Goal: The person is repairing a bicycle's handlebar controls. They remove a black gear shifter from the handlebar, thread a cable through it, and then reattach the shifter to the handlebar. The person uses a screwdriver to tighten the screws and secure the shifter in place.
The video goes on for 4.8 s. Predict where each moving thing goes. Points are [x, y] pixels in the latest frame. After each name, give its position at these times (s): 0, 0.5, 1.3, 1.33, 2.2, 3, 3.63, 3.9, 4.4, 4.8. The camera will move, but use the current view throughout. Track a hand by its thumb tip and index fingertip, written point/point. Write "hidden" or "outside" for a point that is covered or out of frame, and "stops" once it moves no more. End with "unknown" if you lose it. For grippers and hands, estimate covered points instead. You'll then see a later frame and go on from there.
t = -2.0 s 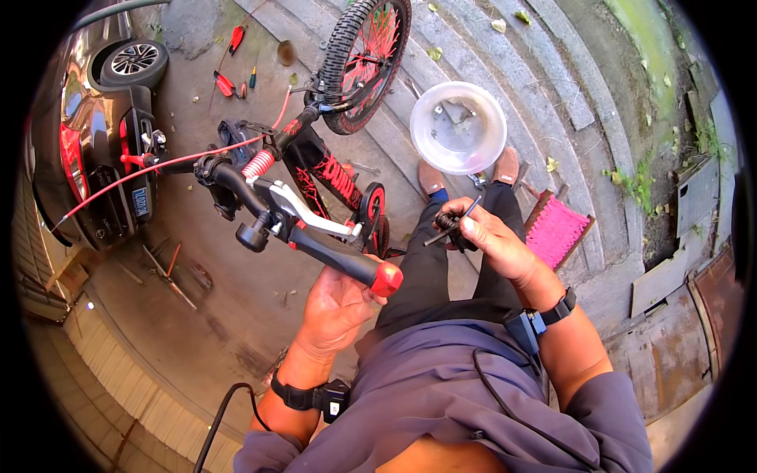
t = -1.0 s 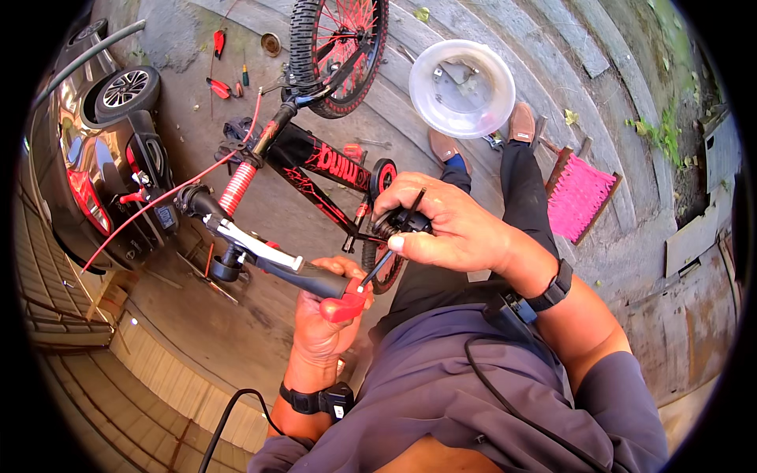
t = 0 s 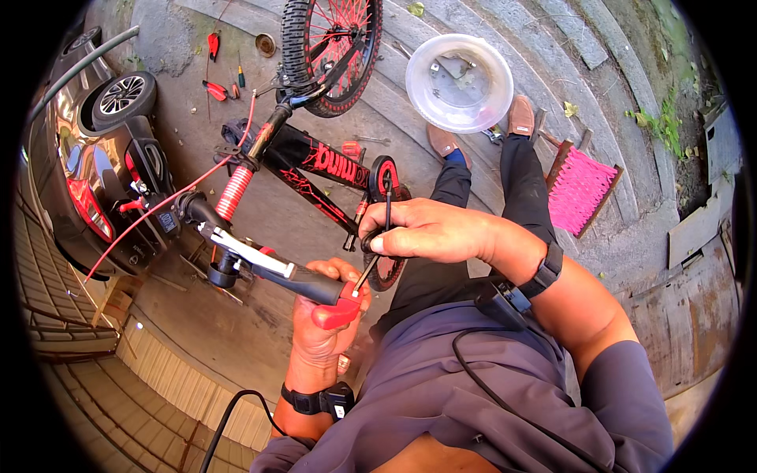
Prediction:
black folding multi-tool: [378, 239] [390, 226] [396, 206] [396, 204] hidden [480, 243] [561, 243] [563, 139] [447, 53] [431, 101]
handlebar grip with red bar end: [337, 309] [337, 309] [337, 305] [337, 305] [337, 301] [360, 279] [378, 263] [412, 244] stops
left hand: [347, 317]/[329, 268] [346, 312]/[329, 269] [345, 324]/[331, 264] [345, 325]/[331, 264] [343, 326]/[330, 262] [346, 314]/[345, 249] [338, 296]/[361, 231] [367, 230]/[392, 212] [439, 178]/[433, 175] [456, 194]/[447, 191]
right hand: [376, 247]/[372, 245] [386, 250]/[367, 219] [399, 224]/[379, 193] [399, 224]/[381, 190] [403, 253]/[373, 217] [490, 269]/[472, 215] [566, 253]/[555, 196] [561, 142]/[541, 104] [449, 29]/[421, 33] [436, 90]/[399, 78]

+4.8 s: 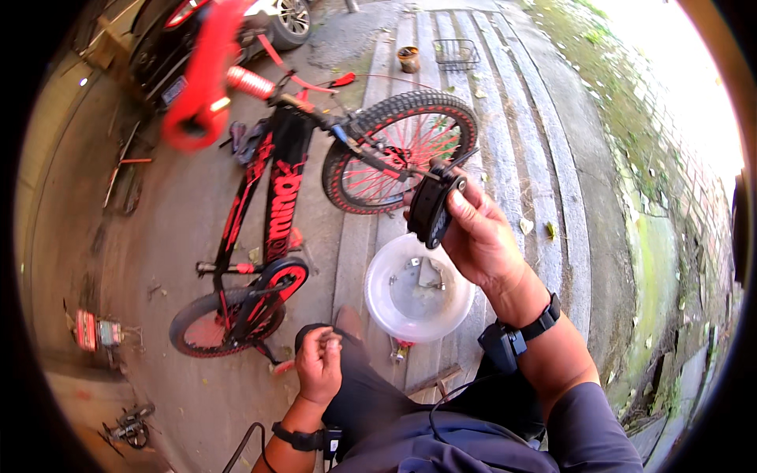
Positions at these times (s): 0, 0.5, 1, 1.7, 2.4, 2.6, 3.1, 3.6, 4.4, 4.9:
black folding multi-tool: [433, 206] [324, 200] [279, 182] [268, 173] [291, 194] [312, 179] [298, 183] [279, 191] [272, 174] [274, 176]
handlebar grip with red bar end: [203, 77] [203, 77] [211, 81] [217, 82] [223, 85] [225, 87] [232, 84] [233, 86] [241, 74] [233, 77]
left hand: [332, 341]/[327, 331] [206, 254]/[170, 215] [167, 149]/[170, 85] [183, 139]/[179, 82] [187, 143]/[185, 87] [187, 147]/[185, 89] [189, 147]/[186, 90] [181, 137]/[190, 89] [228, 98]/[202, 98] [240, 88]/[209, 84]
right hand: [452, 193]/[433, 168] [346, 194]/[343, 129] [281, 198]/[302, 116] [275, 185]/[289, 114] [333, 128]/[272, 160] [344, 107]/[274, 168] [329, 152]/[304, 121] [291, 189]/[299, 118] [283, 180]/[297, 107] [284, 178]/[295, 108]

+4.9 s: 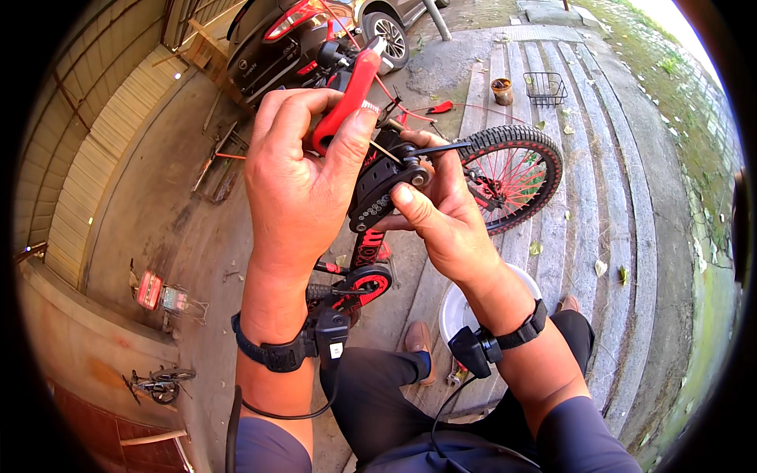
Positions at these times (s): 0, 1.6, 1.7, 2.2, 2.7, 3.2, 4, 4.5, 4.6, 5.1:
black folding multi-tool: [386, 183] [403, 205] [410, 207] [417, 217] [419, 216] [412, 211] [398, 190] [417, 196] [421, 198] [398, 193]
left hand: [368, 115]/[342, 107] [353, 116]/[339, 110] [346, 115]/[336, 112] [324, 120]/[339, 108] [329, 118]/[346, 102] [326, 119]/[342, 104] [324, 122]/[341, 108] [324, 127]/[340, 113] stops
right hand: [395, 185]/[404, 134] [438, 154]/[388, 175] [445, 160]/[397, 173] [444, 175]/[408, 164] [445, 174]/[411, 162] [433, 174]/[404, 155] [408, 181]/[411, 134] [438, 148]/[384, 167] [437, 150]/[388, 168] [408, 184]/[409, 138]

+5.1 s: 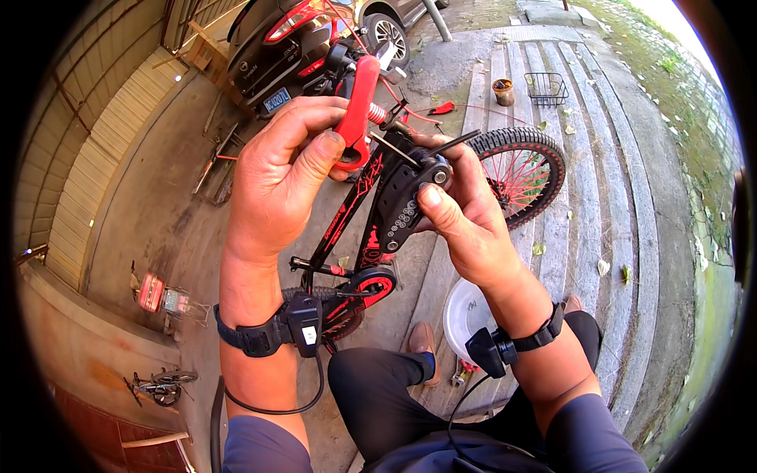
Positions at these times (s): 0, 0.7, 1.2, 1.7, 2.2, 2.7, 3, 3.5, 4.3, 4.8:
black folding multi-tool: [410, 195] [402, 181] [415, 199] [416, 199] [400, 185] [399, 177] [391, 192] [399, 174] [416, 197] [396, 185]
right hand: [421, 186]/[420, 140] [403, 202]/[430, 136] [443, 156]/[400, 160] [425, 195]/[432, 146] [397, 205]/[427, 141] [389, 207]/[429, 142] [393, 211]/[423, 147] [393, 202]/[427, 141] [421, 199]/[431, 145] [391, 211]/[417, 144]

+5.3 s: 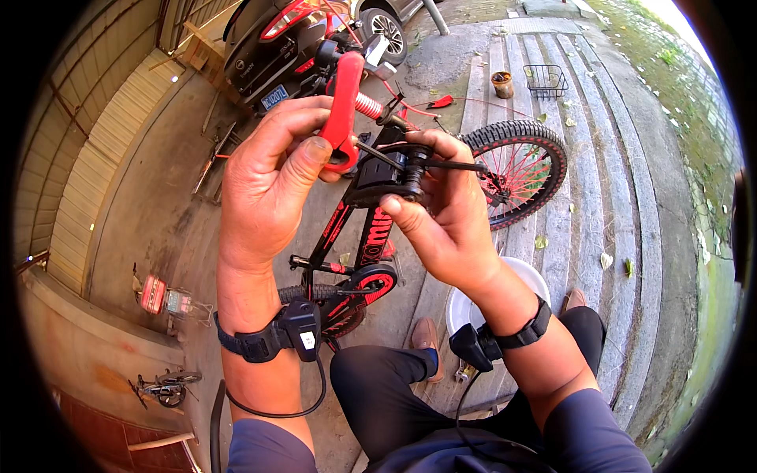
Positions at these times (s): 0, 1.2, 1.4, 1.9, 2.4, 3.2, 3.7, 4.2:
black folding multi-tool: [392, 175] [392, 190] [396, 186] [393, 198] [400, 219] [401, 168] [398, 172] [395, 183]
right hand: [383, 203]/[413, 137] [385, 221]/[416, 149] [390, 219]/[419, 146] [401, 194]/[407, 148] [422, 178]/[398, 165] [385, 198]/[417, 143] [375, 206]/[411, 151] [355, 221]/[403, 151]

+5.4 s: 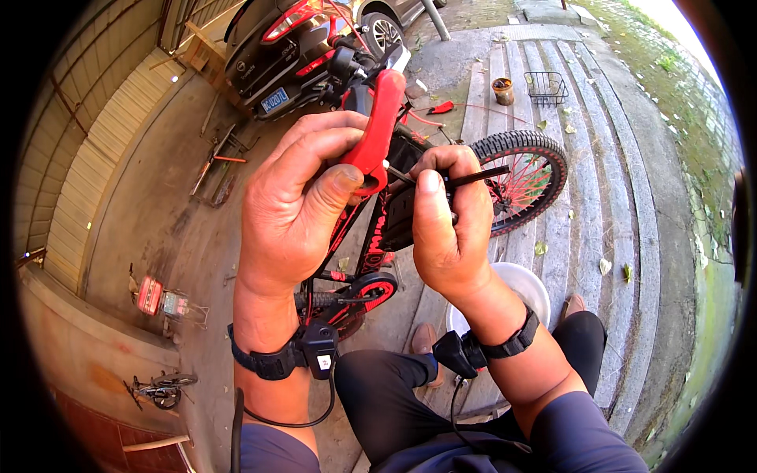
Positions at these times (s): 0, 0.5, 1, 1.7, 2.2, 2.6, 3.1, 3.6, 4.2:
black folding multi-tool: [402, 210] [403, 222] [422, 190] [425, 180] [434, 171] [439, 171] [442, 172] [471, 203] [485, 304]
handlebar grip with red bar end: [377, 132] [387, 140] [425, 113] [428, 98] [428, 89] [433, 93] [444, 95] [440, 94] [447, 89]
left hand: [359, 165]/[365, 136] [363, 171]/[368, 142] [392, 146]/[390, 113] [402, 138]/[388, 103] [400, 126]/[376, 91] [391, 141]/[369, 106] [380, 130]/[378, 107] [382, 134]/[379, 109] [470, 328]/[456, 291]
right hand: [417, 174]/[421, 171] [423, 175]/[421, 174] [443, 150]/[435, 139] [447, 136]/[438, 128] [449, 126]/[437, 124] [452, 124]/[437, 125] [456, 127]/[441, 123] [483, 163]/[472, 160] [488, 272]/[468, 274]

